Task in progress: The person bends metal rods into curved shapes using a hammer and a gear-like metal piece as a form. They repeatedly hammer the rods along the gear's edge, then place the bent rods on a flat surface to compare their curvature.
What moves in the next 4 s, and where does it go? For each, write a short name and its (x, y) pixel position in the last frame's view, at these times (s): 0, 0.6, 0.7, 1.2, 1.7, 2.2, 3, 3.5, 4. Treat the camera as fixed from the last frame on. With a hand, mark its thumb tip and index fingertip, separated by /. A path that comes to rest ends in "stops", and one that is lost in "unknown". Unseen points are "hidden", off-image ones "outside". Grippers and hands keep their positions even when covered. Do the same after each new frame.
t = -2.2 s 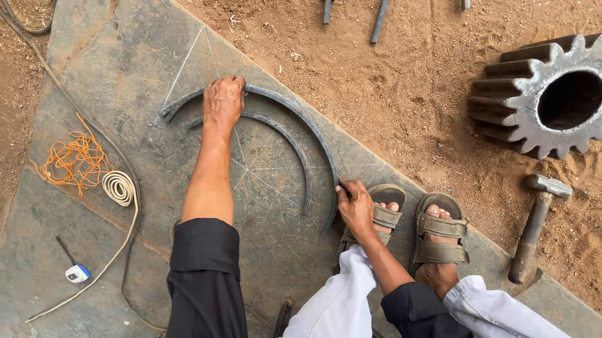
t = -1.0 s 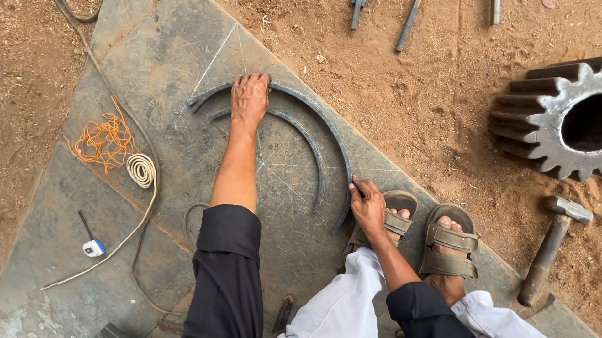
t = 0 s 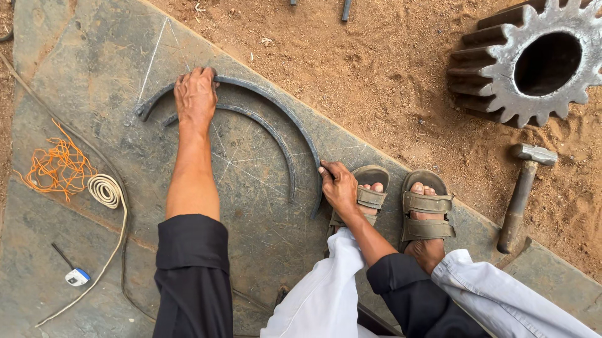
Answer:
left hand: (212, 81)/(212, 76) (213, 79)/(211, 75) (213, 80)/(211, 76) (210, 81)/(209, 78) (213, 83)/(210, 79) (212, 82)/(210, 79) (210, 81)/(207, 75) (210, 78)/(208, 75) (201, 77)/(198, 73)
right hand: (322, 169)/(322, 161) (317, 180)/(324, 164) (318, 181)/(324, 164) (319, 178)/(323, 164) stops

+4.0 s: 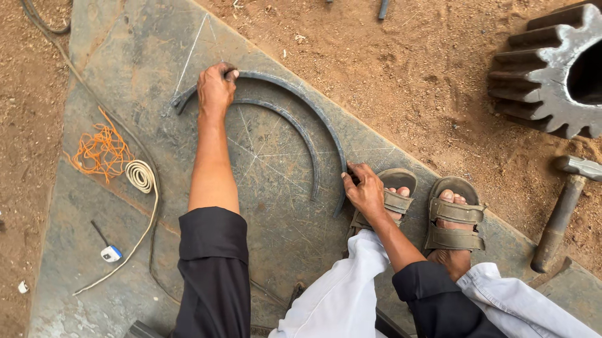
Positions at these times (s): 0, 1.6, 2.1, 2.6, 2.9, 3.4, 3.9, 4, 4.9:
right hand: (345, 175)/(349, 163) (355, 170)/(357, 162) (356, 169)/(359, 162) (353, 171)/(355, 164) (352, 172)/(353, 166) (328, 135)/(338, 126) stops

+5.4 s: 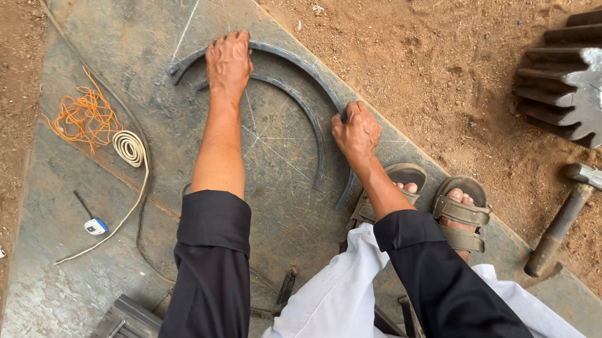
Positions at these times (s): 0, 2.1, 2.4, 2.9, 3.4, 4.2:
large curved metal rod: (296, 60) (295, 53) (325, 21) outside outside outside
steel-headed hammer: (566, 216) (566, 216) (566, 216) (566, 216) (566, 216) outside
right hand: (338, 118)/(347, 117) (358, 153)/(364, 147) (390, 132)/(405, 129) outside outside (587, 218)/(559, 218)

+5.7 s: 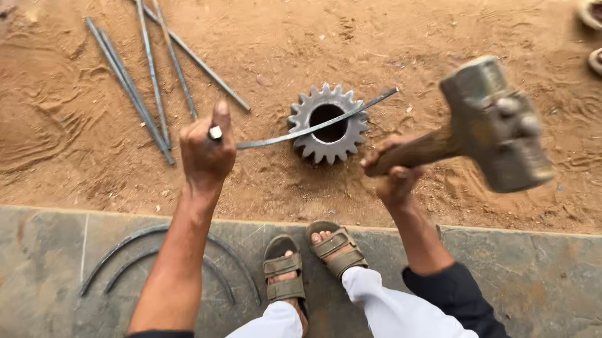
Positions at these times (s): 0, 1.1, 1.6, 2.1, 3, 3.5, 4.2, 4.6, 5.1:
large curved metal rod: (287, 137) (276, 139) (291, 128) (311, 157) (345, 178) (320, 198) (327, 202) (332, 200) (335, 210)
steel-headed hammer: (447, 143) (373, 186) (376, 206) (379, 212) (377, 212) (384, 210) (412, 182) stops
left hand: (221, 108)/(226, 135) (248, 85)/(241, 113) (246, 198)/(257, 193) (277, 155)/(295, 179) (351, 187)/(337, 195) (314, 207)/(308, 206) (327, 211)/(311, 212) (338, 198)/(319, 203) (349, 197)/(337, 212)
right hand: (385, 163)/(374, 157) (367, 199)/(366, 202) (370, 218)/(377, 221) (369, 224)/(376, 230) (365, 230)/(370, 237) (373, 216)/(382, 217) (352, 159)/(354, 151) stops

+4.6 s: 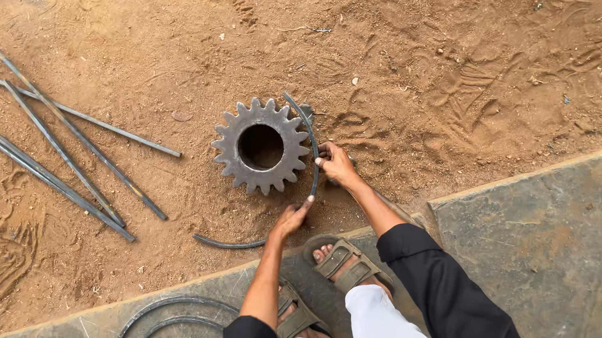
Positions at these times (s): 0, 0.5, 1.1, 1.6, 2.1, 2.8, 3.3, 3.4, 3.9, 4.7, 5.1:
large curved metal rod: (309, 204) (316, 214) (308, 211) (309, 212) (311, 208) (311, 214) (308, 216) (310, 214) (310, 212) (156, 324) (109, 325)
steel-headed hammer: (369, 193) (369, 193) (366, 188) (450, 168) (356, 152) (544, 118) (396, 155) (495, 119) (364, 173) (374, 180) (374, 180)
left hand: (316, 199)/(302, 205) (326, 194)/(321, 210) (317, 201)/(308, 214) (316, 200)/(308, 216) (319, 200)/(308, 212) (316, 212)/(305, 222) (315, 212)/(304, 220) (317, 210)/(305, 221) (316, 208)/(306, 216) outside outside
right hand: (314, 158)/(314, 147) (319, 153)/(317, 142) (345, 182)/(354, 165) (441, 180)/(441, 186) (353, 143)/(346, 162) (565, 86)/(531, 96) (397, 168)/(398, 176) (476, 129)/(464, 132) (357, 186)/(362, 189) (258, 266)/(268, 245) (228, 304)/(230, 294)

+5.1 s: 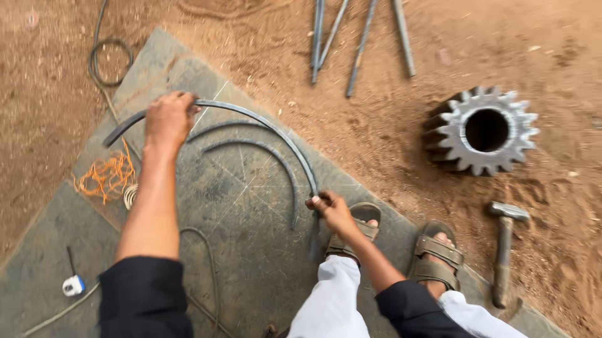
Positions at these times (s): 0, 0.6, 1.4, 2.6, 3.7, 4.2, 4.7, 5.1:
large curved metal rod: (254, 115) (279, 136) (284, 139) stops
left hand: (201, 106)/(195, 100) (240, 133)/(237, 126) (246, 132)/(240, 128) (246, 130)/(251, 128) (256, 131)/(256, 130) unknown
right hand: (314, 198)/(314, 194) (323, 214)/(329, 209) (330, 214)/(333, 208) (327, 213)/(329, 207) (328, 216)/(330, 209) (327, 216)/(329, 208) (327, 214)/(328, 207) (320, 215)/(328, 207)

